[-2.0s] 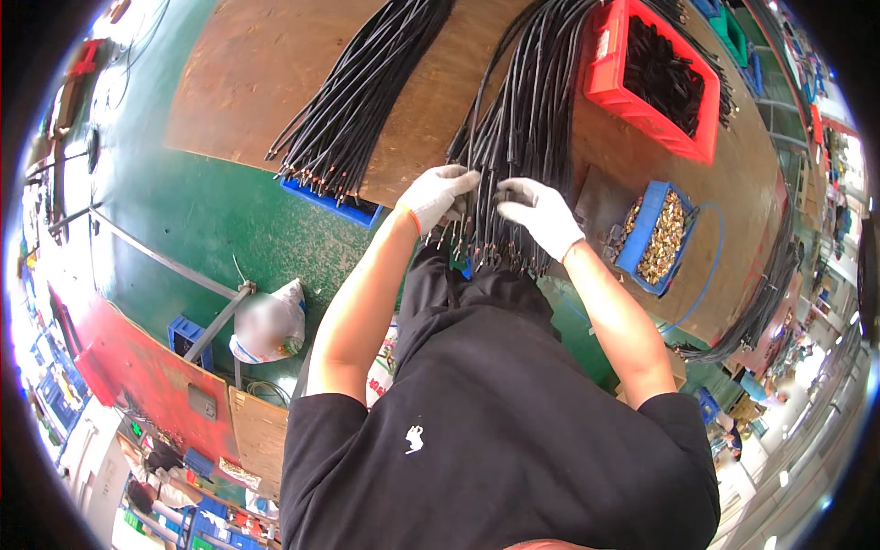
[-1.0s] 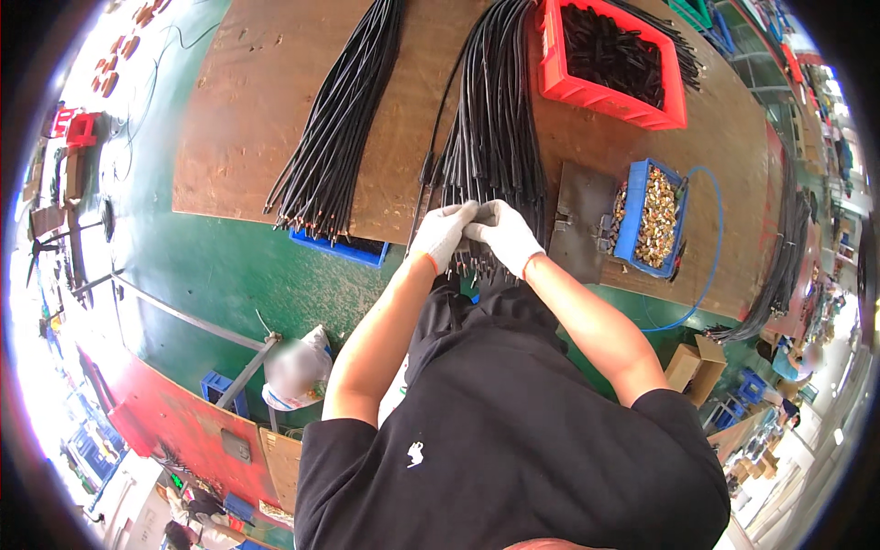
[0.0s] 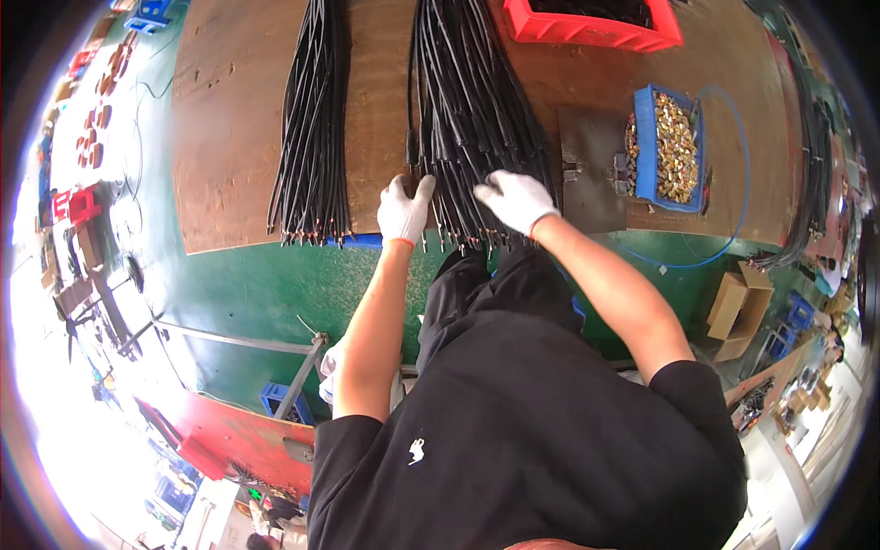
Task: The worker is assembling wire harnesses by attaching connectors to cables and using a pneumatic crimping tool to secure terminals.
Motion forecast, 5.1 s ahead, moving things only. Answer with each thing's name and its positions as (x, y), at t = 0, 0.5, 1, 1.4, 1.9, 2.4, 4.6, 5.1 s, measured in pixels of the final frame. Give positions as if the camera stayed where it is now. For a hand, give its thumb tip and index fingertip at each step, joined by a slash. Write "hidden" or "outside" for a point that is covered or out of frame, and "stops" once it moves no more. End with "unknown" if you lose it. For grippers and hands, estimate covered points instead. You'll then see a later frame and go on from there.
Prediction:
large bundle of black sleeved cables: (470, 117) (478, 110) (470, 116) (469, 116) (472, 133) (474, 159) (494, 142) (481, 140)
left hand: (435, 180)/(406, 177) (466, 183)/(411, 171) (449, 200)/(411, 177) (449, 211)/(408, 186) (452, 212)/(417, 186) (446, 233)/(414, 205) (475, 229)/(471, 229) (529, 236)/(507, 233)
right hand: (481, 186)/(495, 184) (526, 186)/(541, 176) (509, 188)/(530, 187) (535, 186)/(551, 173) (519, 188)/(545, 183) (546, 205)/(554, 188) (554, 184)/(555, 175) (536, 182)/(535, 173)

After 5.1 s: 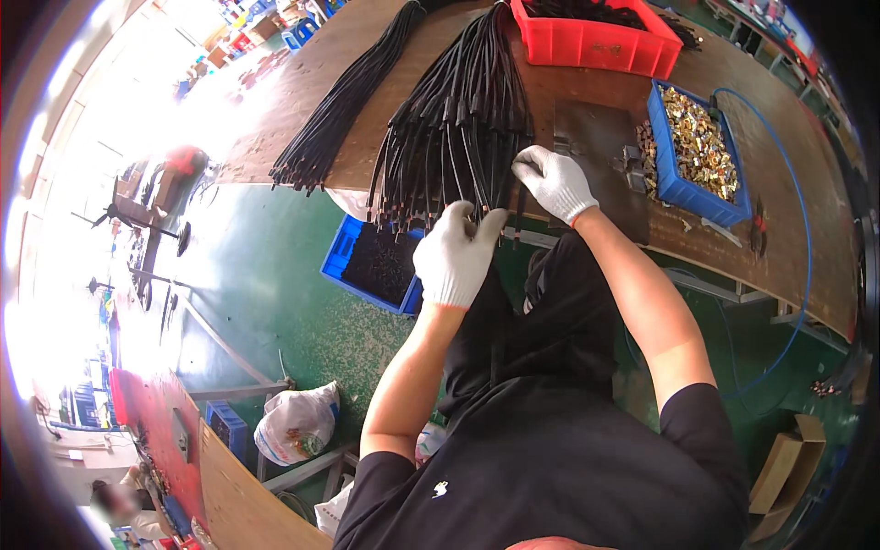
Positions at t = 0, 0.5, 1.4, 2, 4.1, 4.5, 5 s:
large bundle of black sleeved cables: (461, 107) (457, 107) (458, 117) (457, 119) (461, 131) stops
left hand: (496, 218)/(473, 219) (474, 201)/(490, 225) (463, 217)/(465, 223) (480, 198)/(481, 225) (498, 248)/(518, 257) (491, 234)/(512, 245) (502, 229)/(519, 248)
right hand: (520, 168)/(523, 165) (473, 169)/(496, 187) (480, 177)/(499, 186) (457, 186)/(488, 189) (516, 195)/(521, 176) (509, 195)/(520, 175) (505, 196)/(519, 176)

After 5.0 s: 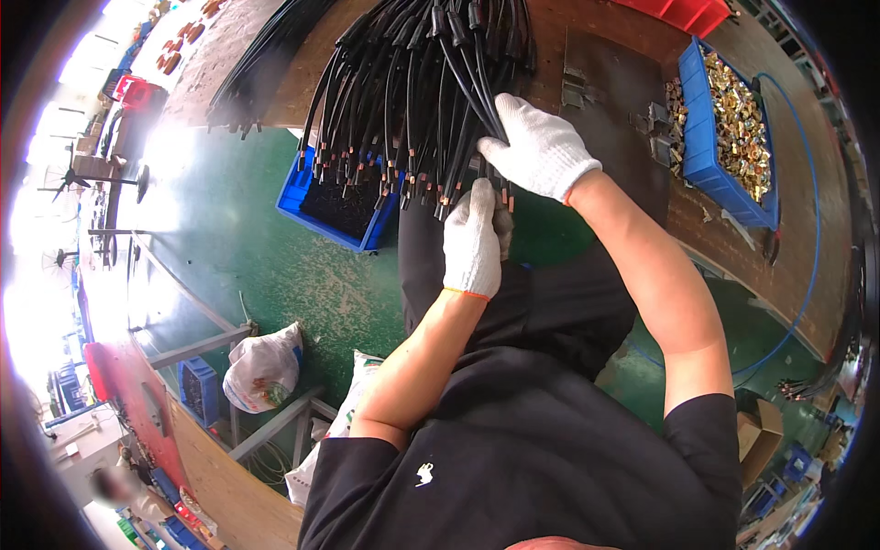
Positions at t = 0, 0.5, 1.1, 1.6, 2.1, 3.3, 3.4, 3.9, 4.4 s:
left hand: (483, 182)/(502, 207) (455, 241)/(470, 274) (492, 202)/(503, 207) (471, 224)/(451, 223) (471, 184)/(451, 192) (451, 199)/(474, 212) (459, 201)/(477, 210) (475, 200)/(486, 218) (461, 260)/(470, 282)
right hand: (491, 139)/(511, 115) (492, 146)/(508, 123) (490, 146)/(504, 116) (494, 138)/(504, 94) (490, 153)/(468, 136) (501, 154)/(477, 151) (500, 156)/(477, 153) (503, 153)/(476, 149) (494, 159)/(474, 153)

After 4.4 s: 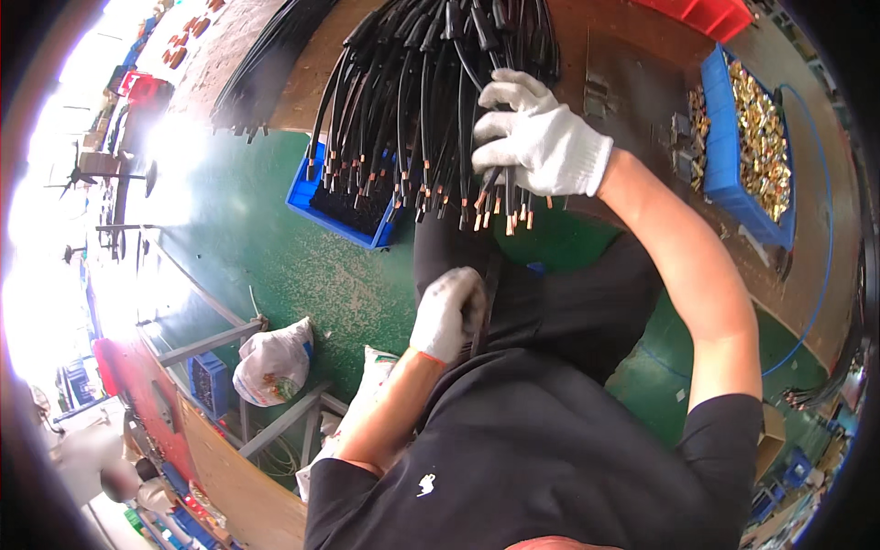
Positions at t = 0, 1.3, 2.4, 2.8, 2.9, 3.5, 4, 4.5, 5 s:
large bundle of black sleeved cables: (447, 58) (445, 52) (446, 29) (435, 34) (435, 38) (440, 48) stops
left hand: (473, 270)/(481, 292) (477, 256)/(479, 289) (416, 156)/(400, 172) (445, 153)/(458, 176) (446, 153)/(458, 178) (426, 233)/(435, 227) (429, 190)/(446, 200) (445, 184)/(458, 200) (450, 189)/(463, 210)
right hand: (509, 168)/(488, 162) (498, 177)/(480, 169) (453, 135)/(423, 111) (454, 141)/(416, 120) (456, 140)/(425, 125) (465, 153)/(453, 144) (471, 178)/(454, 164) (472, 180)/(457, 167) (472, 176)/(445, 163)

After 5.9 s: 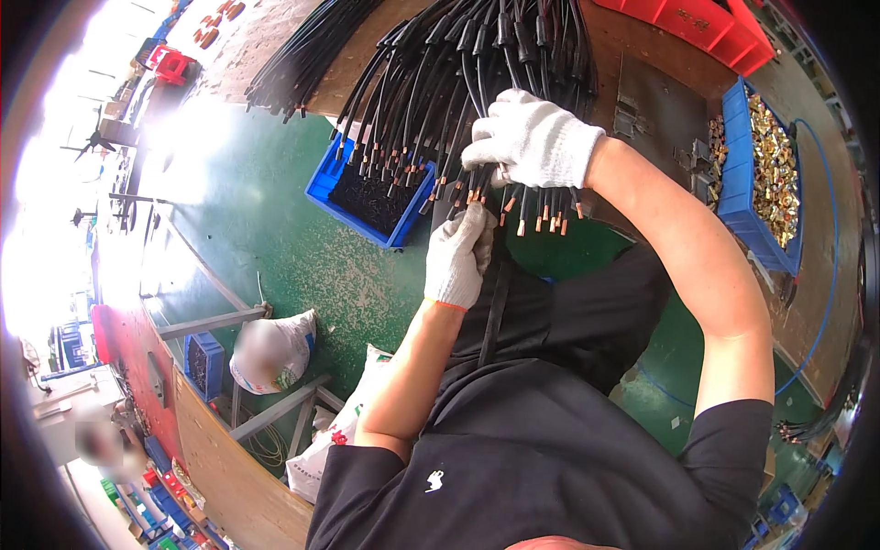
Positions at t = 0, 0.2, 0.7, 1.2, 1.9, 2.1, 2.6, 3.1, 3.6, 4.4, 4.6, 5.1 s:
large bundle of black sleeved cables: (488, 62) (490, 53) (483, 55) (488, 53) (489, 49) (482, 45) (488, 48) (486, 52) (484, 49) (476, 47) (477, 42) (480, 50)
left hand: (477, 203)/(494, 226) (467, 251)/(477, 277) (461, 190)/(474, 221) (430, 246)/(445, 253) (446, 192)/(466, 210) (448, 181)/(470, 196) (437, 237)/(447, 252) (452, 188)/(466, 209) (334, 192)/(342, 190) (452, 166)/(445, 189) (455, 171)/(455, 192) (392, 202)/(404, 198)
right hand: (502, 180)/(478, 160) (503, 180)/(478, 163) (505, 176)/(480, 164) (507, 175)/(485, 163) (478, 162)/(463, 154) (481, 166)/(471, 158) (486, 167)/(476, 161) (466, 162)/(459, 153) (470, 154)/(467, 143) (459, 149)/(444, 134) (464, 156)/(455, 140) (457, 155)/(446, 137)

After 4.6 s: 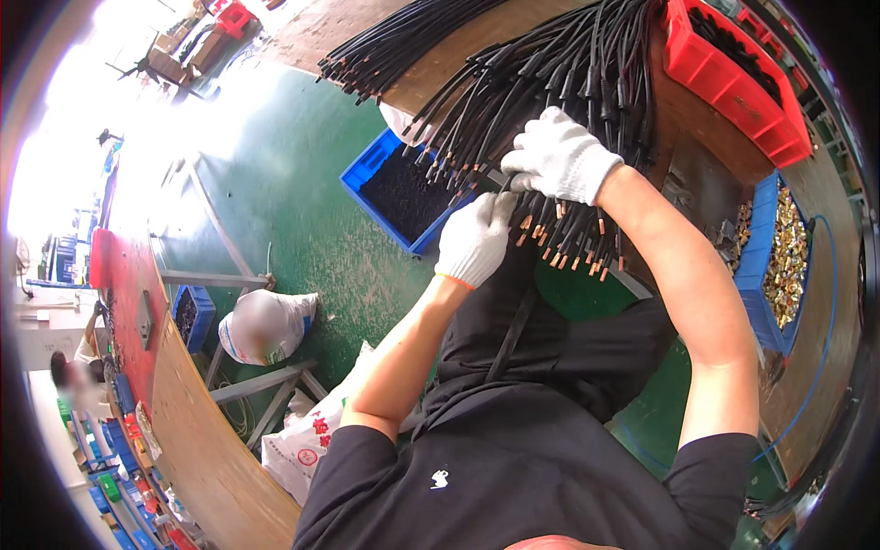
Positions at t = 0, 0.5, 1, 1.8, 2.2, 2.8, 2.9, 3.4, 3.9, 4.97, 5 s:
left hand: (512, 198)/(504, 217) (445, 210)/(456, 210) (493, 196)/(501, 218) (494, 213)/(493, 247) (443, 210)/(452, 206) (450, 183)/(462, 197) (449, 182)/(461, 195) (469, 170)/(467, 183) (486, 171)/(486, 199) (440, 190)/(453, 198) (442, 186)/(454, 193)
right hand: (522, 186)/(517, 169) (518, 183)/(512, 164) (505, 172)/(503, 159) (507, 175)/(511, 169) (502, 152)/(490, 136) (491, 161)/(480, 148) (490, 161)/(479, 148) (494, 162)/(484, 156) (499, 171)/(486, 160) (497, 164)/(484, 148) (497, 163)/(480, 144)

